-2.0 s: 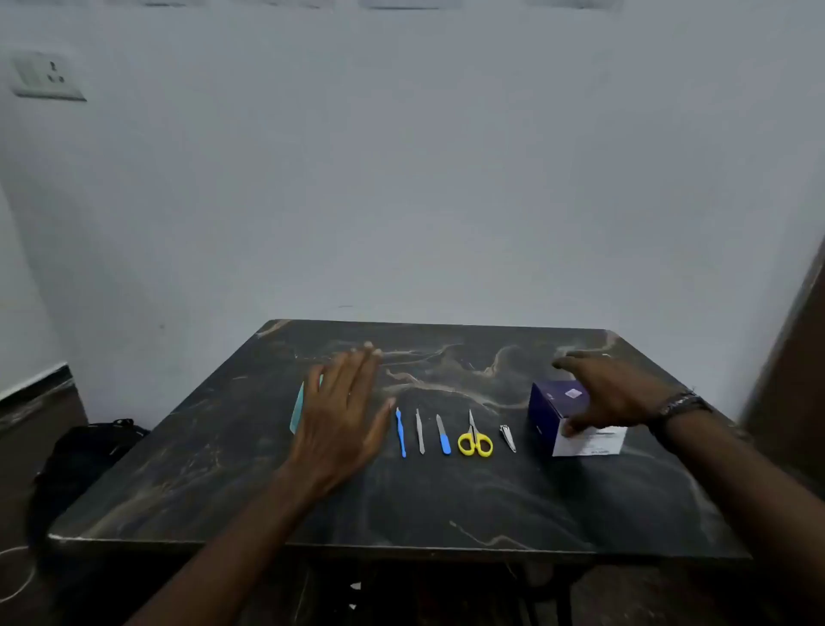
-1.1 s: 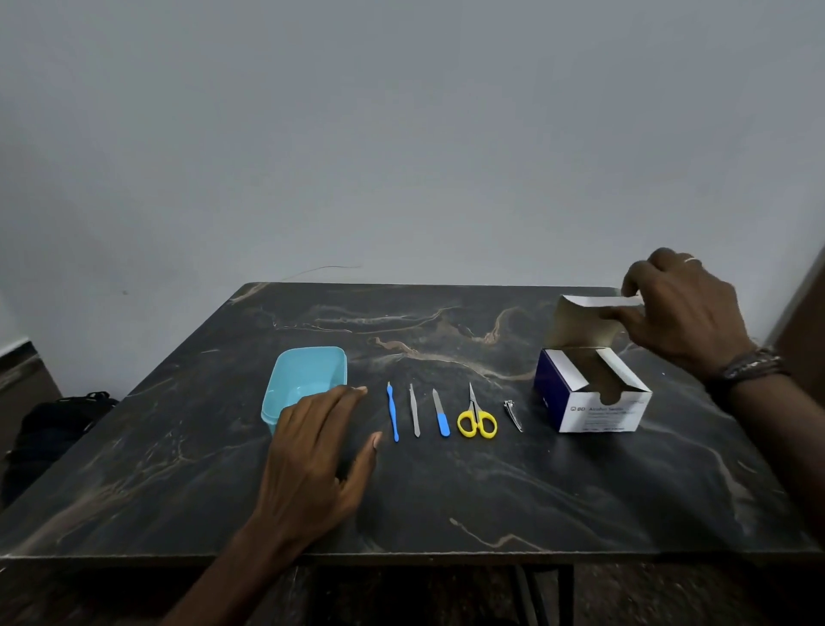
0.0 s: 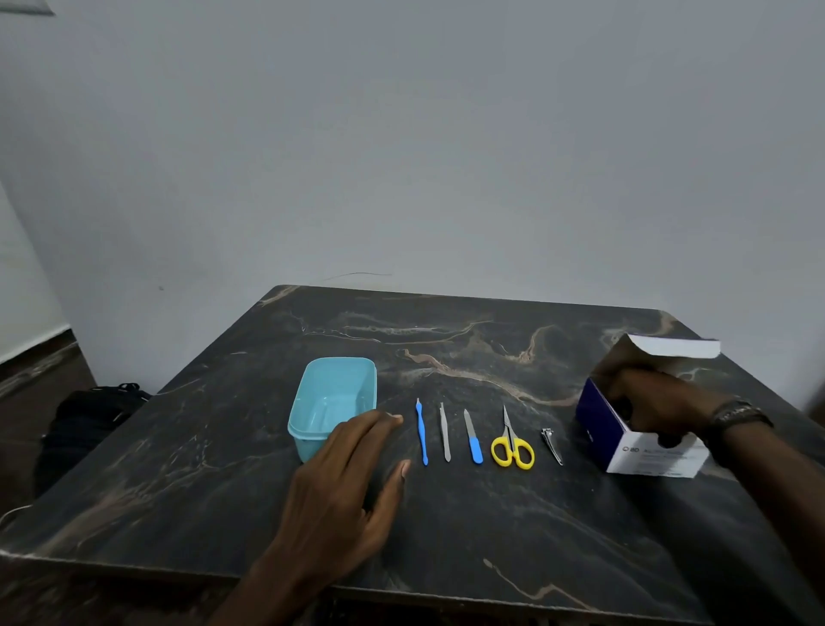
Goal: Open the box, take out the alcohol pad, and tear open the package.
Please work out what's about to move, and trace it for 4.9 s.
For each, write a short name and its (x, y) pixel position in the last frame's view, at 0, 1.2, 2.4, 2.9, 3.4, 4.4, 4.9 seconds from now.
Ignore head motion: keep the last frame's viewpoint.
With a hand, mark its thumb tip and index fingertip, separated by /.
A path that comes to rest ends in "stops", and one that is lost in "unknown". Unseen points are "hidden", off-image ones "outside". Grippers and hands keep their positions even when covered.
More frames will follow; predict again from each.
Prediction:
purple and white cardboard box: (638, 430) (619, 435) (643, 431) stops
printed white alcohol pad wrapper: hidden (642, 435) (464, 460) (466, 461) (462, 457) (514, 349) (538, 386)
left hand: (407, 469)/(398, 415) (400, 461)/(395, 418) (452, 450)/(459, 436) (450, 449)/(460, 438) (448, 449)/(455, 435) (443, 439)/(443, 437) (439, 441)/(445, 442)
right hand: (625, 420)/(616, 424) (622, 414)/(618, 412) (491, 453)/(484, 443) (489, 462)/(487, 450) (504, 452)/(503, 445) (533, 343)/(541, 358) (551, 380)/(565, 370)

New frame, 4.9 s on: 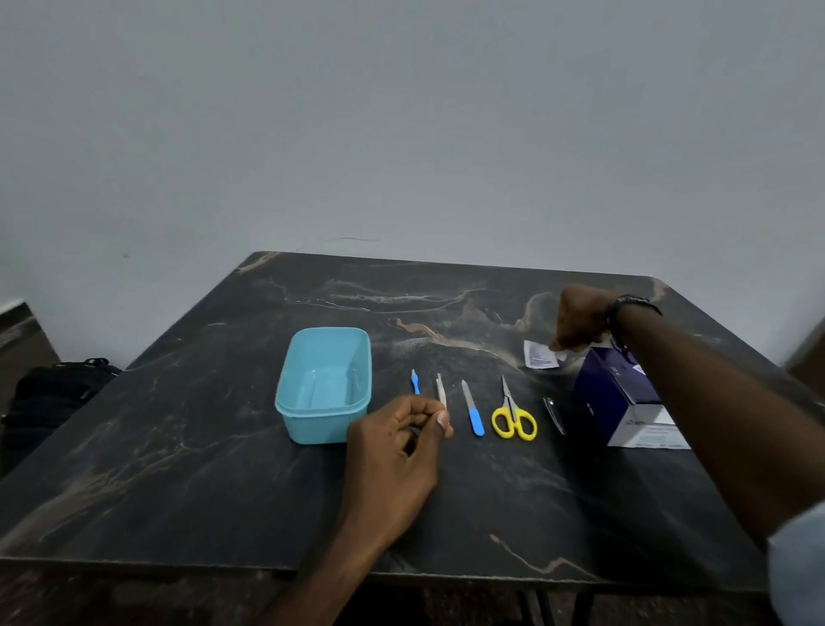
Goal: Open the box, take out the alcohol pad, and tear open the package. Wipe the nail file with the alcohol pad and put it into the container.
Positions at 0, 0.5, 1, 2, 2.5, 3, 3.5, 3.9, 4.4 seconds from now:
small white alcohol pad: hidden (582, 339) (516, 318) (497, 358) (496, 349) (501, 338) (499, 343) (498, 348) (506, 343)
blue plastic cuticle pusher: (415, 383) (415, 383) (425, 400) (485, 343) (492, 373) (489, 373) (493, 378) (495, 383) (498, 383)
left hand: (442, 415)/(449, 417) (440, 415)/(449, 416) (429, 412)/(418, 444) (475, 370)/(475, 396) (479, 401)/(479, 422) (479, 400)/(481, 417) (481, 403)/(483, 420) (484, 403)/(477, 425) (487, 408)/(477, 423)
right hand: (551, 349)/(566, 338) (587, 338)/(589, 339) (522, 311)/(516, 320) (494, 354)/(495, 350) (507, 346)/(506, 341) (510, 343)/(516, 318) (514, 342)/(496, 337) (500, 350)/(484, 353) (508, 345)/(492, 349)

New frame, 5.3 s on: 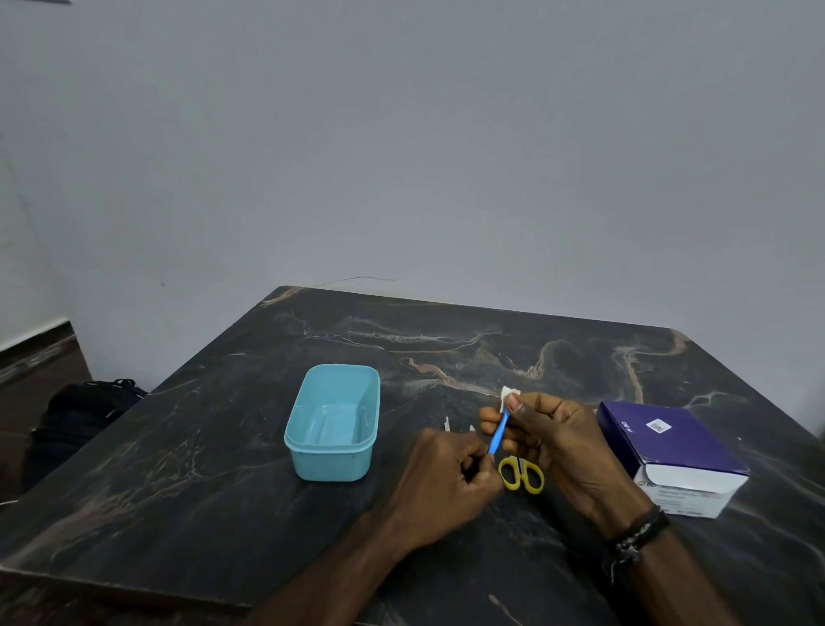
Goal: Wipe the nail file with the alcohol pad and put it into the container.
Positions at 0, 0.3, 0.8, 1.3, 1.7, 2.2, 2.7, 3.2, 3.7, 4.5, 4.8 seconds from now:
small white alcohol pad: (508, 398) (511, 396) (509, 403) (483, 446) (471, 463) (467, 462) (470, 452) (478, 450) (477, 451) (494, 418) (511, 397)
blue plastic cuticle pusher: (499, 432) (499, 431) (470, 406) (451, 406) (447, 411) (457, 418) (470, 434) (479, 445) (479, 444) (495, 418) (515, 387)
left hand: (490, 455)/(482, 473) (491, 455)/(482, 468) (455, 390)/(460, 399) (449, 393)/(448, 394) (439, 383)/(444, 416) (458, 391)/(459, 416) (465, 397)/(468, 424) (473, 404)/(470, 438) (470, 401)/(469, 435) (479, 404)/(489, 412) (498, 424)/(481, 424)
right hand: (511, 399)/(493, 403) (514, 399)/(495, 402) (512, 406)/(499, 415) (476, 441)/(476, 454) (474, 451)/(461, 465) (473, 453)/(458, 468) (473, 451)/(462, 458) (476, 449)/(468, 463) (474, 452)/(464, 463) (491, 420)/(479, 429) (515, 395)/(492, 396)

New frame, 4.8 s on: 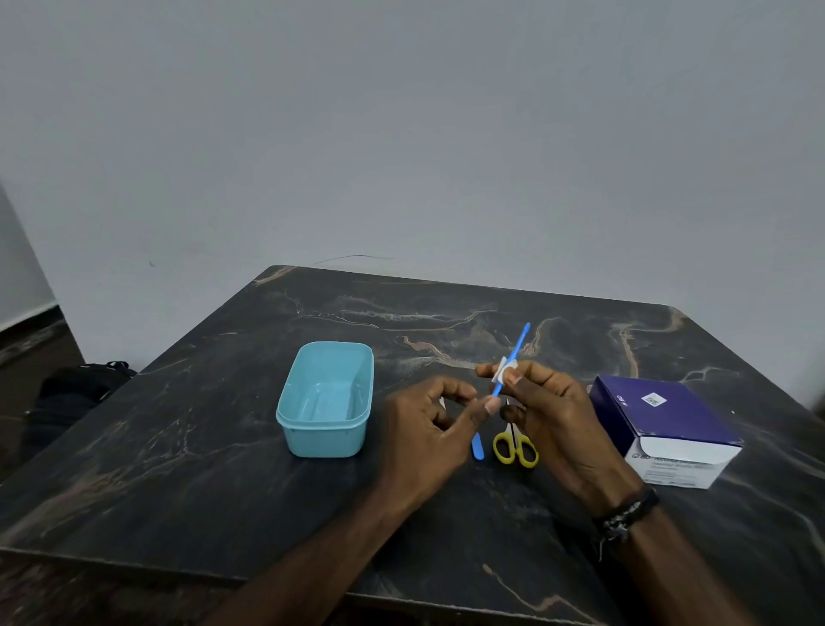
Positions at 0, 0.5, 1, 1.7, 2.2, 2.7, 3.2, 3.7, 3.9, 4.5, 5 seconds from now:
small white alcohol pad: (505, 370) (514, 363) (524, 357) (490, 394) (473, 416) (472, 422) (474, 424) (502, 371) (519, 359) (530, 357) (541, 355)
blue plastic cuticle pusher: (509, 361) (509, 378) (504, 380) (463, 379) (465, 407) (469, 410) (474, 425) (503, 377) (506, 383) (506, 387) (492, 377)
left hand: (492, 399)/(475, 399) (494, 411)/(486, 418) (486, 401)/(477, 410) (441, 360)/(437, 362) (459, 371)/(460, 378) (459, 370)/(468, 383) (474, 383)/(477, 396) (500, 413)/(485, 407) (492, 415)/(486, 412) (485, 419)/(485, 414) (469, 389)/(466, 390)
right hand: (509, 368)/(487, 370) (518, 366)/(497, 368) (522, 360)/(508, 364) (483, 401)/(482, 413) (469, 418)/(461, 430) (470, 421)/(458, 434) (473, 424)/(465, 436) (507, 368)/(487, 373) (516, 362)/(499, 370) (528, 361)/(515, 366) (538, 355)/(525, 358)

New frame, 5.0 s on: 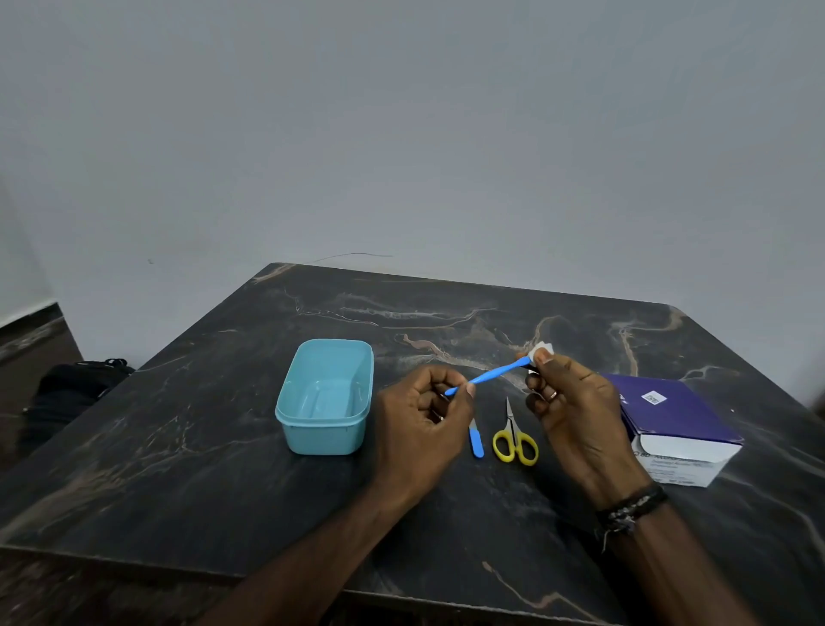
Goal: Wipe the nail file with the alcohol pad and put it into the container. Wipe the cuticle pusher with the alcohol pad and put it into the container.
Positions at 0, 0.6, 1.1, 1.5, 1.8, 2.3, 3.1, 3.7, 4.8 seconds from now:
small white alcohol pad: (541, 352) (550, 345) (533, 355) (530, 354) (532, 350) (528, 351) (527, 358) (529, 356) (510, 373)
blue plastic cuticle pusher: (492, 374) (435, 342) (393, 369) (365, 388) (347, 400) stops
silver metal tweezers: (447, 425) (447, 425) (447, 425) (447, 425) hidden hidden (504, 354) (519, 369) (517, 366)
left hand: (469, 386)/(467, 388) (420, 369)/(416, 381) (333, 381)/(316, 366) (360, 373)/(336, 361) (456, 369)/(450, 378) (449, 409)/(444, 396) (501, 382)/(494, 372) (507, 397)/(504, 383) (498, 393)/(506, 388)
right hand: (539, 352)/(525, 356) (557, 345)/(536, 349) (546, 355)/(517, 358) (529, 355)/(520, 362) (534, 355)/(523, 355) (530, 357)/(528, 347) (531, 358)/(528, 355) (533, 356)/(529, 355) (512, 372)/(503, 382)

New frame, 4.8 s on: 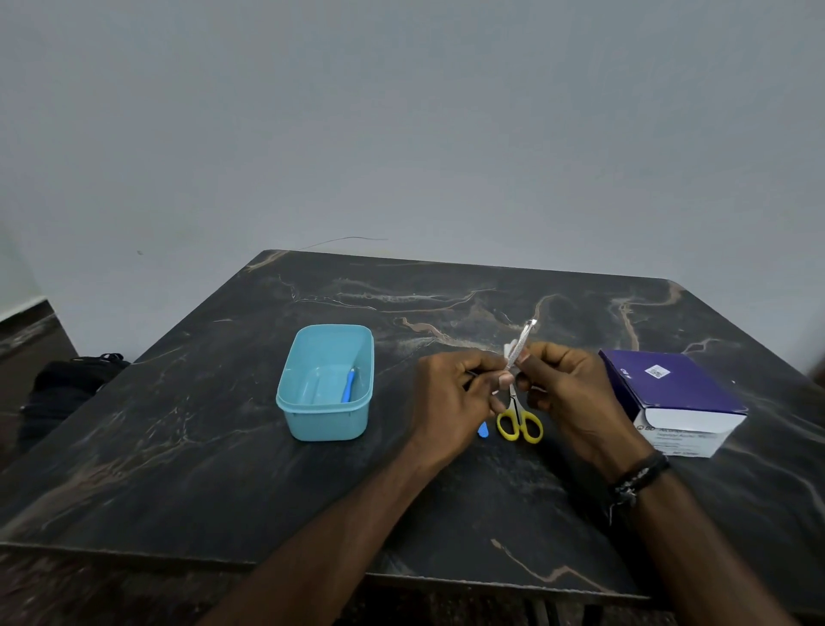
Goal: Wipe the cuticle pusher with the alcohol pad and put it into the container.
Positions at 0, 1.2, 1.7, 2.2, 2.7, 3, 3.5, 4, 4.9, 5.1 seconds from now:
small white alcohol pad: (513, 352) (510, 356) (509, 355) (514, 354) (524, 347) (532, 338) (536, 335) (532, 337) (511, 356) (533, 342)
left hand: (502, 373)/(509, 367) (502, 373)/(510, 370) (503, 374)/(508, 372) (508, 375)/(511, 373) (512, 381)/(515, 378) (503, 368)/(505, 367) (513, 373)/(510, 366) (518, 375)/(509, 361) (509, 377)/(511, 370) (514, 384)/(513, 375)
right hand: (515, 351)/(506, 362) (513, 353)/(504, 365) (513, 357)/(501, 365) (516, 355)/(503, 363) (525, 350)/(509, 354) (530, 340)/(524, 343) (539, 336)/(526, 337) (537, 338)/(526, 338) (518, 350)/(509, 363) (530, 338)/(522, 350)

